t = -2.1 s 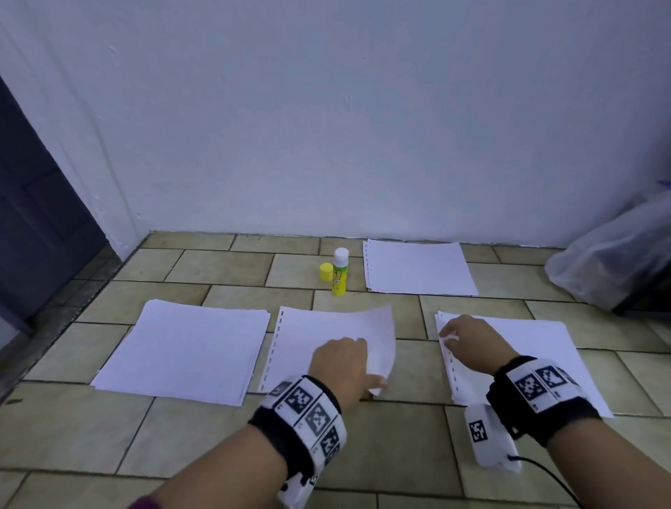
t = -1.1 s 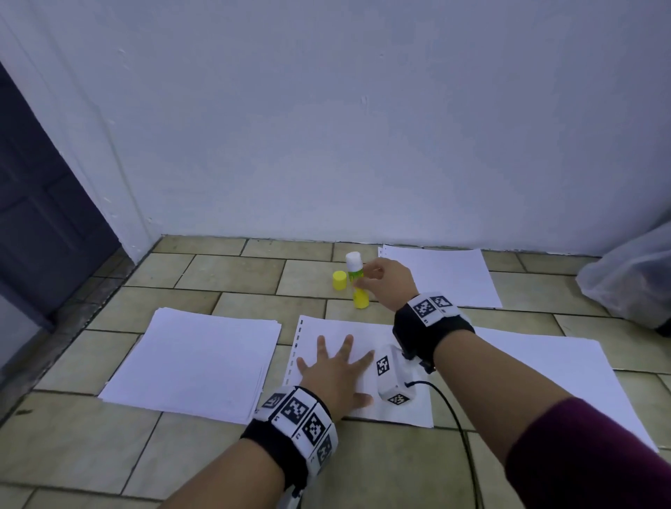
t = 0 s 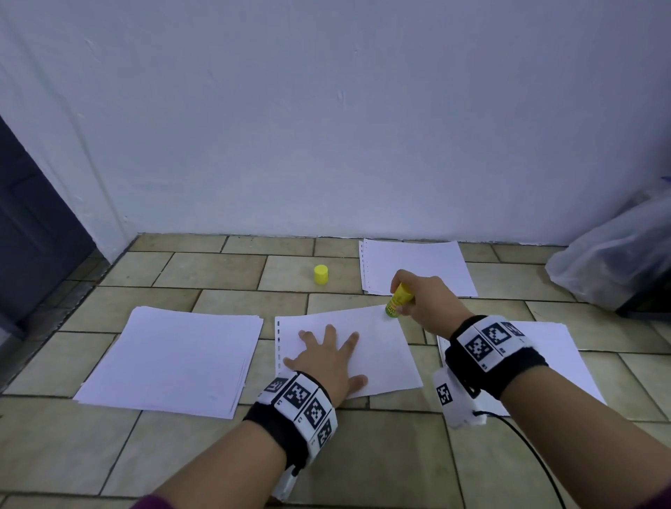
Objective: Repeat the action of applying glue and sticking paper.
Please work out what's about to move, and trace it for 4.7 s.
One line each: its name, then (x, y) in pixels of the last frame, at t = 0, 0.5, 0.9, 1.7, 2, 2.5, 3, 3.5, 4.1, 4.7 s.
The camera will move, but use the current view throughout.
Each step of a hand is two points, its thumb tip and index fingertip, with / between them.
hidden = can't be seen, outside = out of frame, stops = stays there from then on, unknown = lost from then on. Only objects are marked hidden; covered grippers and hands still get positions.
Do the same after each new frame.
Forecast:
yellow glue stick: (398, 300) (419, 349) (430, 307) (366, 287) (360, 291) (425, 347) (431, 314) (383, 291) (402, 322) (419, 314)
white perforated paper sheet: (346, 353) (345, 351) (343, 373) (351, 369) (350, 369) (349, 369) (352, 376) (341, 377) (341, 378) (349, 391)
left hand: (364, 376)/(354, 331) (339, 355)/(352, 332) (341, 380)/(332, 337) (353, 385)/(335, 332) (353, 384)/(336, 330) (330, 359)/(347, 338) (349, 385)/(353, 353) (344, 378)/(356, 341) (334, 381)/(355, 342) (349, 404)/(344, 351)
right hand: (399, 307)/(395, 293) (416, 357)/(409, 341) (436, 298)/(431, 301) (362, 286)/(369, 278) (358, 290)/(359, 279) (421, 347)/(418, 335) (441, 295)/(439, 300) (380, 291)/(386, 283) (398, 320)/(398, 310) (428, 297)/(427, 304)

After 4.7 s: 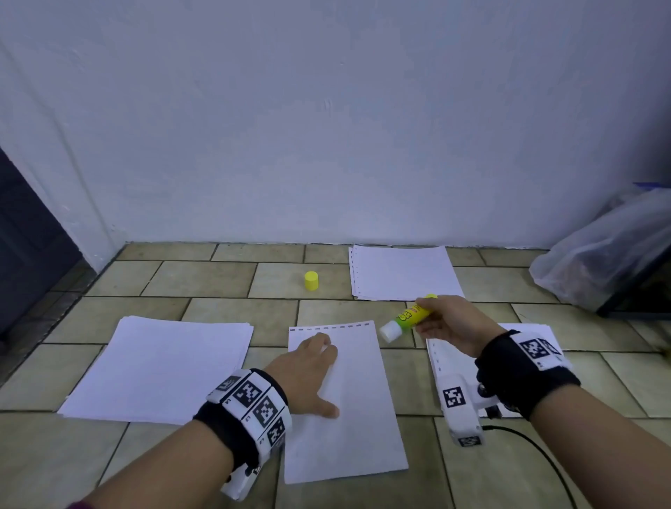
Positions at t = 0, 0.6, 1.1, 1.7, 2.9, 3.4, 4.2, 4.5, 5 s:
yellow glue stick: (408, 318) (343, 298) (372, 320) (436, 342) (329, 285) stops
white perforated paper sheet: (340, 397) (351, 380) (351, 380) (352, 383) (343, 363) (350, 363) (354, 371) (332, 382) (330, 407)
white perforated paper sheet: (482, 367) (482, 367) (482, 367) (482, 367) (482, 367) (482, 367) (504, 362) (403, 361) (364, 360)
left hand: (340, 410)/(335, 357) (334, 400)/(323, 349) (335, 399)/(326, 346) (317, 372)/(325, 348) (314, 380)/(307, 331) (298, 377)/(303, 329) (302, 384)/(308, 340) (300, 399)/(307, 341) (302, 401)/(303, 353)
right hand: (416, 301)/(415, 308) (341, 300)/(341, 290) (371, 320)/(366, 307) (438, 339)/(434, 335) (328, 295)/(333, 273) (413, 338)/(446, 297) (468, 343)/(474, 317) (341, 372)/(355, 349) (303, 362)/(336, 339)

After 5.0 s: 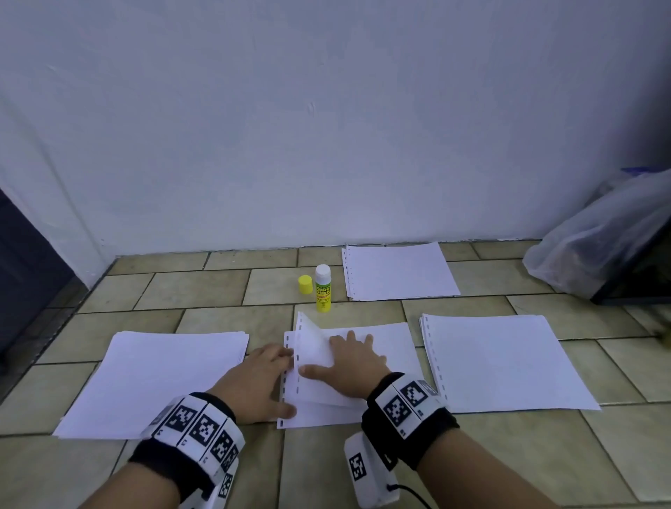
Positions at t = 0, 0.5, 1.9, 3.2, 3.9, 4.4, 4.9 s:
white perforated paper sheet: (356, 365) (356, 366) (348, 374) stops
left hand: (301, 407)/(300, 358) (301, 406)/(300, 357) (287, 416)/(290, 357) (284, 415)/(290, 356) (290, 406)/(291, 351) (286, 406)/(292, 337) (287, 405)/(292, 335)
right hand: (300, 368)/(333, 342) (298, 365)/(334, 337) (303, 401)/(318, 336) (306, 409)/(318, 336) (306, 409)/(319, 336) (305, 408)/(326, 333) (317, 366)/(328, 338)

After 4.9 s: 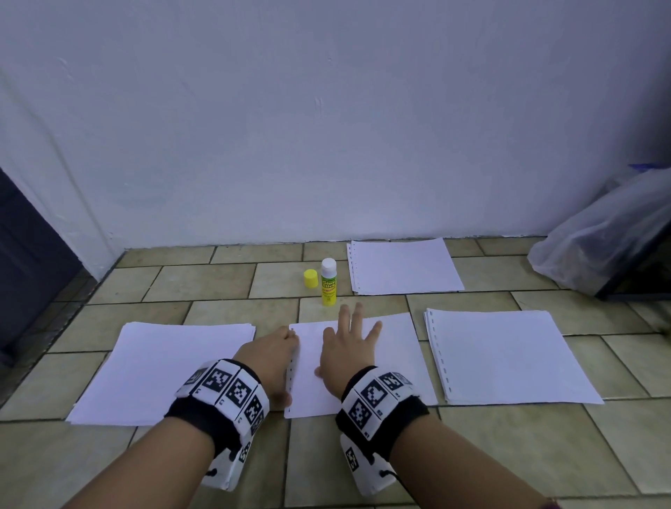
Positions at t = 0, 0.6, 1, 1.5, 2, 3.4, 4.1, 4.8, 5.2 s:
white perforated paper sheet: (358, 364) (355, 365) (354, 368) (352, 404) (340, 391) (348, 400) (351, 365) (349, 366) (347, 394)
left hand: (292, 395)/(298, 327) (291, 397)/(296, 329) (304, 381)/(293, 340) (336, 393)/(338, 365) (316, 385)/(302, 326) (310, 391)/(312, 359) (303, 395)/(295, 334) (306, 398)/(293, 340) (326, 393)/(336, 351)
right hand: (322, 358)/(333, 331) (362, 340)/(369, 323) (390, 346)/(394, 323) (362, 367)/(366, 340) (344, 354)/(332, 332) (313, 376)/(329, 344) (321, 369)/(301, 333) (375, 354)/(382, 328) (361, 356)/(349, 339)

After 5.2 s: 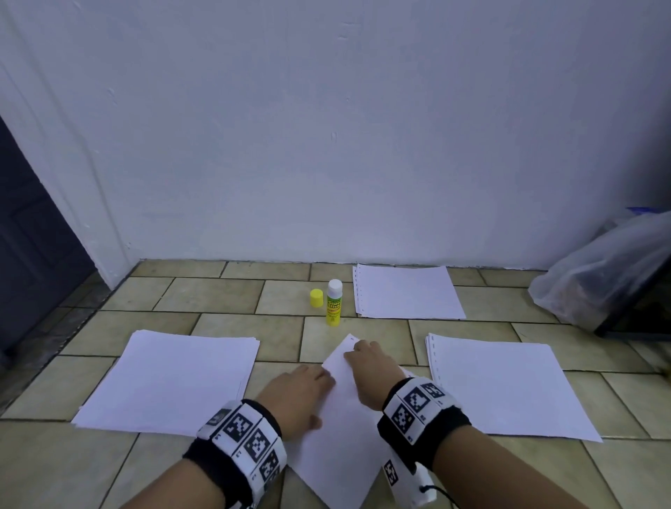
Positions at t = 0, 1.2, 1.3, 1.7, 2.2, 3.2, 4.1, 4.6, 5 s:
white perforated paper sheet: (346, 415) (347, 413) (350, 416) (351, 387) (352, 386) (355, 383) (432, 256) (403, 282) (401, 290)
left hand: (326, 413)/(338, 371) (319, 408)/(294, 381) (308, 395)/(291, 383) (313, 399)/(306, 344) (314, 400)/(298, 343) stops
right hand: (362, 377)/(351, 360) (360, 423)/(375, 375) (372, 432)/(377, 385) (383, 384)/(373, 344) (377, 403)/(391, 334) (386, 400)/(378, 367) (464, 278)/(459, 255) (435, 292)/(425, 277) (430, 304)/(430, 292)

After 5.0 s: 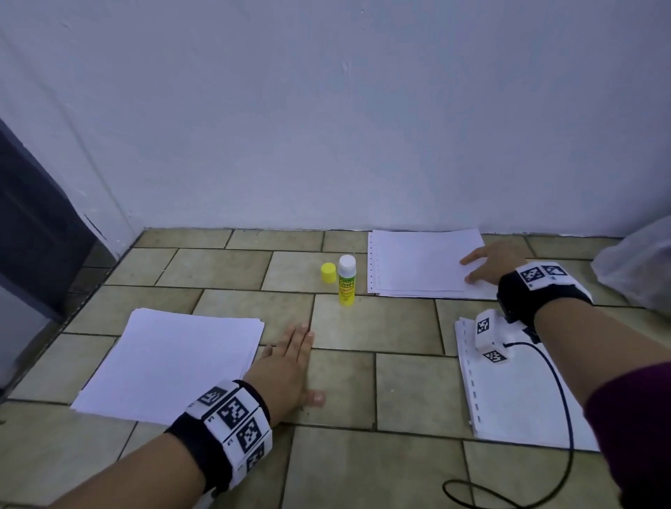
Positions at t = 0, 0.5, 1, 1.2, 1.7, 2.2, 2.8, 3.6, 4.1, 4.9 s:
yellow glue stick: (347, 280) (347, 280) (347, 280) (347, 280) (347, 280) (347, 280) (377, 292) (404, 300) (432, 366) (422, 311)
white perforated paper sheet: (172, 364) (172, 364) (172, 364) (168, 365) (313, 371) (346, 379) (345, 378) (351, 373) (351, 372) (359, 406)
left hand: (322, 394)/(309, 329) (324, 390)/(308, 328) (235, 402)/(207, 340) (226, 399)/(211, 344) (360, 396)/(362, 362) (358, 415)/(384, 369) (359, 416)/(380, 365) (376, 408)/(384, 350) (339, 377)/(382, 349) (364, 408)/(357, 343)
right hand: (462, 280)/(463, 265) (423, 425)/(457, 334) (423, 443)/(462, 342) (424, 441)/(462, 341) (436, 377)/(452, 348) (411, 323)/(410, 308) (369, 288)/(377, 292) (399, 305)/(401, 292) (425, 375)/(426, 357) (429, 293)/(429, 300)

